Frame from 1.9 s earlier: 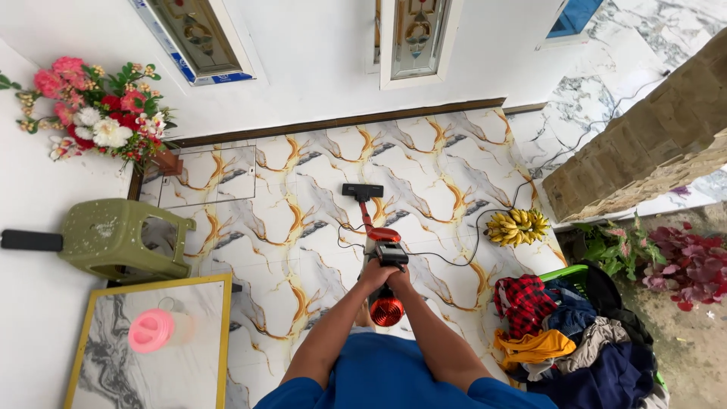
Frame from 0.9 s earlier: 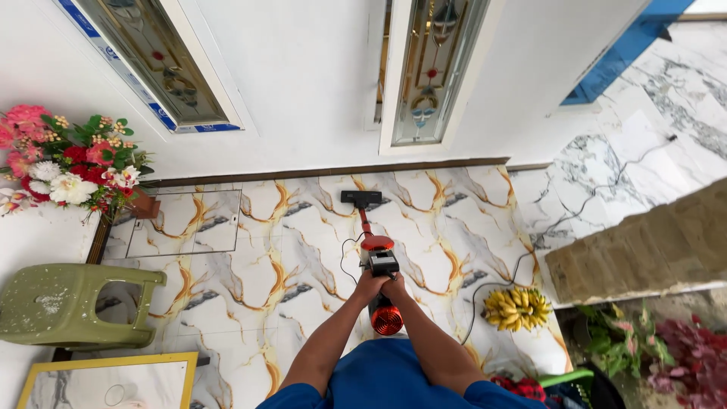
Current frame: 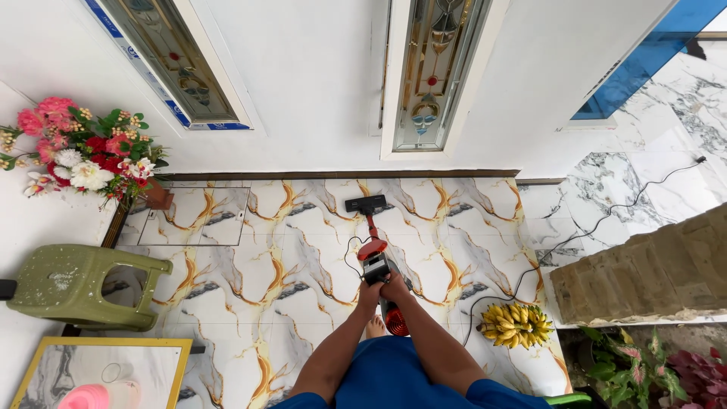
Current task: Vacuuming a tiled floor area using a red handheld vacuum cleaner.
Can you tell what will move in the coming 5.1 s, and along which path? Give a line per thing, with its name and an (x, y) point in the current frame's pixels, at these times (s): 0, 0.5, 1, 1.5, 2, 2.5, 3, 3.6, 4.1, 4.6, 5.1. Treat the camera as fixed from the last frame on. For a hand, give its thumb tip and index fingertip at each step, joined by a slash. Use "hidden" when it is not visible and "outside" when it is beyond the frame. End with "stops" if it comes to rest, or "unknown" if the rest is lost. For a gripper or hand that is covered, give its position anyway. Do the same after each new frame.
red corded stick vacuum cleaner: (375, 258) (390, 283) (422, 305) (427, 317) (418, 301) (421, 277) (426, 254) (412, 217) (417, 221) (422, 233) (426, 250)
left hand: (388, 275)/(388, 270) (403, 307)/(404, 302) (441, 333)/(437, 326) (450, 350)/(444, 345) (437, 335)/(434, 329) (434, 305)/(431, 299) (434, 278)/(432, 273) (421, 233)/(419, 232) (427, 234)/(424, 232) (432, 246)/(427, 246) (436, 267)/(432, 267)
right hand: (373, 283)/(378, 270) (387, 309)/(393, 297) (418, 330)/(418, 321) (423, 342)/(421, 336) (412, 326)/(413, 321) (416, 294)/(415, 289) (417, 276)/(418, 269) (404, 238)/(408, 232) (408, 239)/(416, 231) (416, 248)/(417, 243) (419, 268)/(421, 263)

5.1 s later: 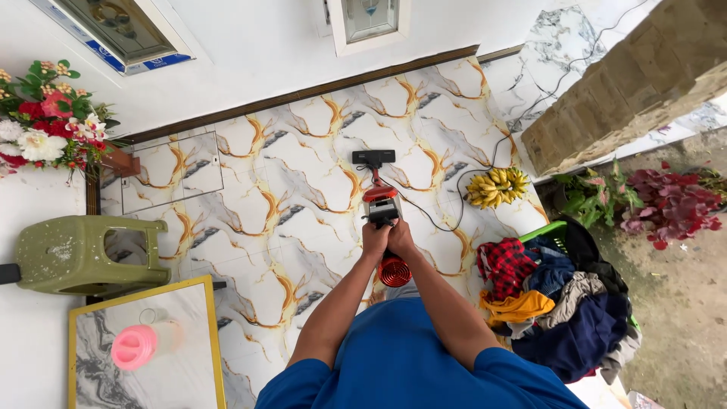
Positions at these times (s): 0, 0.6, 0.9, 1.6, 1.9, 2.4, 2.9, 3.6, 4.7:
red corded stick vacuum cleaner: (381, 204) (398, 235) (406, 262) (403, 274) (396, 246) (393, 220) (385, 204) (377, 186) (386, 198)
left hand: (395, 219)/(392, 219) (419, 249)/(416, 245) (430, 280)/(425, 275) (425, 298)/(421, 291) (414, 268)/(413, 262) (408, 240)/(407, 236) (401, 222)/(399, 219) (389, 200)/(388, 197) (402, 216)/(399, 212)
right hand: (379, 225)/(380, 219) (402, 254)/(399, 250) (409, 282)/(408, 276) (401, 294)/(400, 288) (391, 263)/(395, 255) (388, 237)/(392, 232) (381, 223)/(384, 215) (370, 205)/(374, 204) (382, 221)/(385, 218)

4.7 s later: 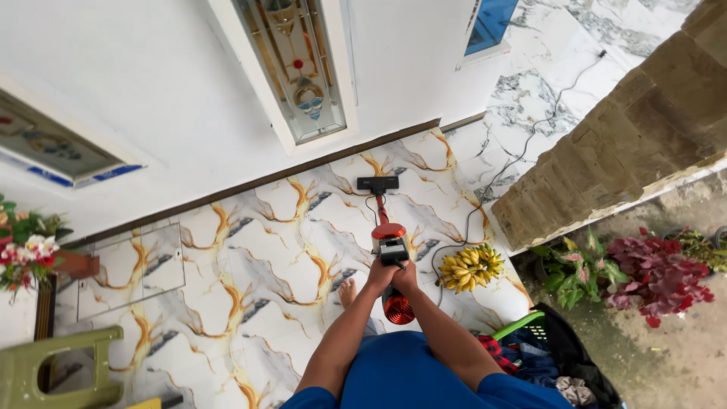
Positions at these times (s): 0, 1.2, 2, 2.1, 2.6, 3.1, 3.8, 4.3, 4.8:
red corded stick vacuum cleaner: (390, 241) (401, 297) (408, 341) (406, 338) (402, 337) (397, 343) (404, 331) (413, 338) (407, 338)
left hand: (407, 262)/(404, 257) (426, 320)/(421, 314) (438, 361)/(431, 353) (436, 357)/(428, 350) (434, 356)/(426, 347) (428, 360)/(420, 354) (436, 350)/(427, 341) (441, 360)/(434, 349) (434, 360)/(427, 349)
right hand: (386, 262)/(389, 259) (402, 317)/(402, 312) (411, 360)/(410, 355) (409, 357)/(409, 352) (407, 354)/(407, 346) (402, 365)/(403, 357) (411, 354)/(411, 348) (421, 366)/(418, 356) (419, 366)/(416, 363)

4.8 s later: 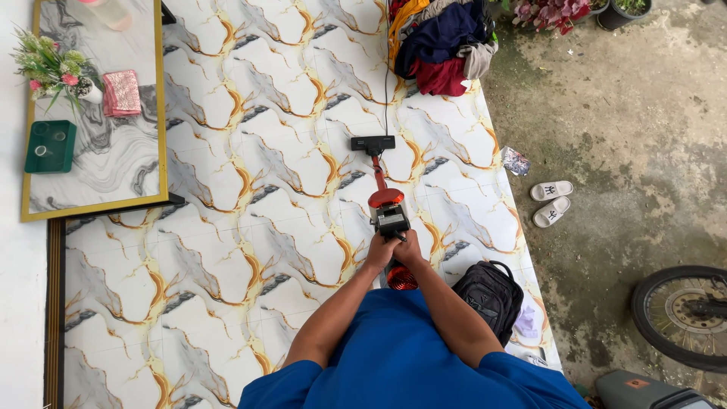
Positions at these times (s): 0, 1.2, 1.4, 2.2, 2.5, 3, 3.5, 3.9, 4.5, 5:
red corded stick vacuum cleaner: (387, 209) (381, 196) (377, 193) (380, 169) (387, 168) (385, 164) (376, 153) (388, 146) (393, 143) (382, 140)
left hand: (403, 235)/(401, 226) (401, 219)/(396, 211) (398, 217)/(392, 209) (397, 191)/(394, 183) (400, 192)/(399, 186) (397, 186)/(396, 180) (386, 168)/(386, 164) (395, 166)/(394, 162) (407, 164)/(405, 159) (397, 157)/(396, 155)
right hand: (388, 235)/(387, 233) (381, 220)/(381, 219) (379, 216)/(378, 216) (381, 186)/(380, 182) (386, 187)/(385, 183) (379, 181)/(382, 174) (370, 174)/(378, 169) (379, 168)/(384, 163) (389, 164)/(388, 161) (379, 161)/(379, 158)

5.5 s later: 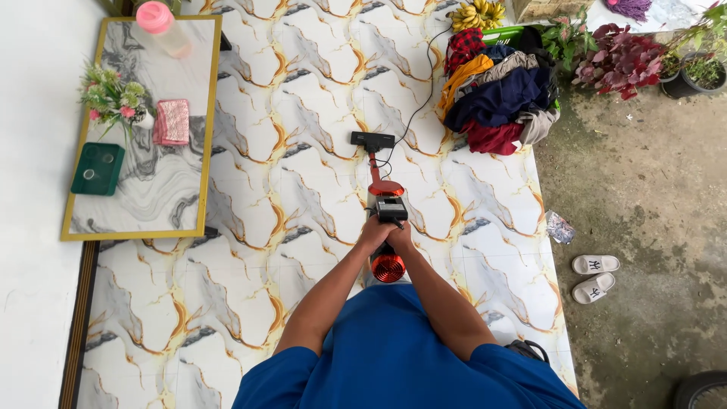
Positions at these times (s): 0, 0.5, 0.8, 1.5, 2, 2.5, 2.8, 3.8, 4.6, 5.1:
red corded stick vacuum cleaner: (386, 200) (394, 199) (392, 200) (374, 188) (364, 190) (378, 188) (371, 183) (356, 184) (363, 174) (359, 168)
left hand: (402, 221)/(399, 217) (409, 224)/(406, 219) (405, 225)/(404, 220) (390, 206)/(383, 200) (384, 203)/(379, 200) (401, 202)/(394, 198) (392, 197)/(386, 194) (374, 198)/(372, 195) (381, 194)/(378, 189) (379, 186)/(373, 182)
right hand: (385, 217)/(384, 215) (390, 222)/(389, 221) (386, 227)/(386, 228) (374, 212)/(377, 204) (371, 208)/(370, 200) (384, 208)/(384, 198) (376, 205)/(375, 196) (358, 203)/(360, 193) (362, 198)/(364, 197) (360, 191)/(361, 191)

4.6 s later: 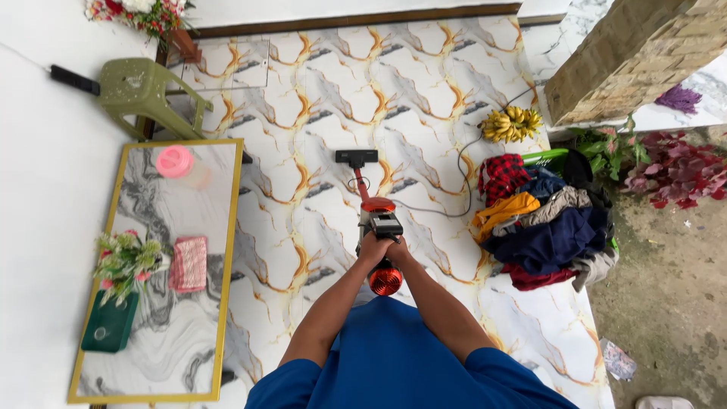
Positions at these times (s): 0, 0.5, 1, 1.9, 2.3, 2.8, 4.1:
red corded stick vacuum cleaner: (379, 216) (377, 210) (375, 207) (386, 215) (366, 218) (354, 213) (353, 135)
left hand: (397, 236)/(393, 231) (395, 228)/(389, 224) (395, 223)/(391, 219) (406, 235)/(401, 231) (385, 229)/(382, 228) (375, 223)/(372, 221) (365, 141)/(365, 144)
right hand: (375, 238)/(377, 238) (374, 232)/(374, 232) (377, 230)/(377, 230) (383, 243)/(384, 239) (370, 241)/(372, 231) (360, 237)/(361, 225) (353, 160)/(355, 151)

